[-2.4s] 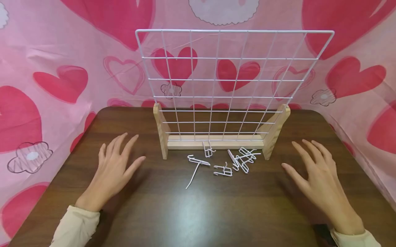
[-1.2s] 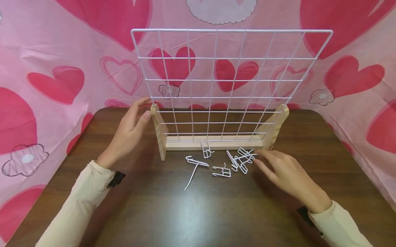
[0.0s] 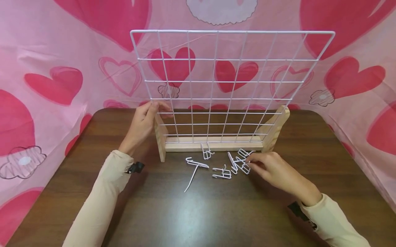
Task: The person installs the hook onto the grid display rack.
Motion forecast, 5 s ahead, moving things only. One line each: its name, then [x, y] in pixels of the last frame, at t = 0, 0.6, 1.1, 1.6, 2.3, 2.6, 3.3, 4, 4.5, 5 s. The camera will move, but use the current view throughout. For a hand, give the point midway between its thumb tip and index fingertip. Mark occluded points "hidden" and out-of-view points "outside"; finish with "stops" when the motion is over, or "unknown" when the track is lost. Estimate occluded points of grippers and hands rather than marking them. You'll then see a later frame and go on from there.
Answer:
white wire hook with medium prong: [244, 166] [246, 161] [252, 159] [256, 156] [265, 148] [266, 143] [278, 129] [288, 114] [298, 99] [303, 85]
right hand: [248, 165] [252, 158] [257, 155] [262, 150] [270, 144] [272, 142] [287, 132] [301, 118] [311, 103] [318, 89]

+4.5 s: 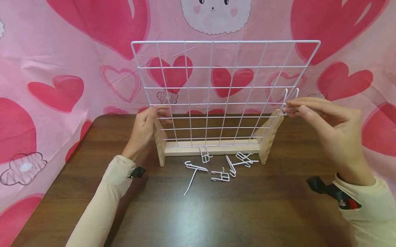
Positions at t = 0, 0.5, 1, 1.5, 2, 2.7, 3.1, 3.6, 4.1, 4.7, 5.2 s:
white wire hook with medium prong: [289, 103] [293, 90] [298, 78] [297, 75] [292, 79] stops
right hand: [302, 106] [307, 94] [310, 79] [309, 75] [301, 85] [306, 103] [285, 123] [264, 139] [243, 154] [241, 164] [243, 162]

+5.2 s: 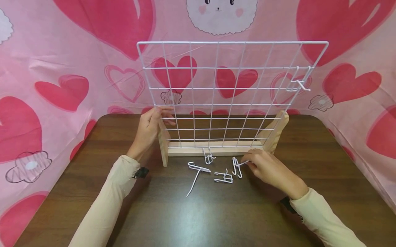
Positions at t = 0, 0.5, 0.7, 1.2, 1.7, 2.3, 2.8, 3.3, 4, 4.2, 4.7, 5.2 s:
white wire hook with long prong: [239, 166] [239, 170] [240, 170] [239, 170] [240, 170] [241, 170] [253, 160] [258, 153] [259, 145] [262, 144] [264, 136] [266, 126]
right hand: [247, 164] [244, 167] [246, 166] [242, 166] [240, 162] [241, 164] [255, 154] [261, 148] [268, 143] [271, 143] [276, 139] [280, 130]

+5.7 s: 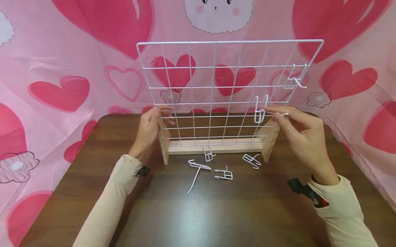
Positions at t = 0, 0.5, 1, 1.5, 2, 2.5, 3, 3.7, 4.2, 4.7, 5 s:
white wire hook with short prong: [252, 161] [252, 161] [252, 161] [252, 161] [252, 161] [252, 161] [251, 160] [248, 164] [248, 165] [244, 163] [239, 163]
right hand: [274, 113] [269, 119] [269, 131] [266, 141] [239, 160] [248, 155] [257, 155] [256, 165] [250, 162] [247, 161] [242, 160]

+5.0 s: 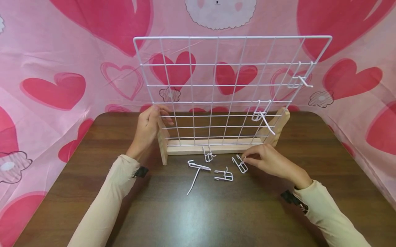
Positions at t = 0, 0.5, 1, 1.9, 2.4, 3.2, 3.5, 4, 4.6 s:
white wire hook with short prong: [240, 164] [239, 165] [237, 166] [238, 160] [245, 150] [248, 142] stops
right hand: [243, 161] [240, 161] [236, 161] [237, 156] [246, 148] [250, 143] [250, 144] [248, 149] [249, 148]

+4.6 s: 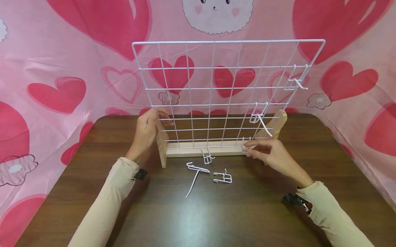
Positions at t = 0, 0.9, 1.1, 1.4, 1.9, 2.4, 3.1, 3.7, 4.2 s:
white wire hook with short prong: [223, 178] [223, 178] [223, 178] [223, 178] [223, 178] [223, 177] [224, 180] [226, 175] [229, 166]
right hand: [248, 150] [245, 152] [241, 157] [234, 164] [225, 172] [222, 178] [223, 179] [225, 176] [229, 167]

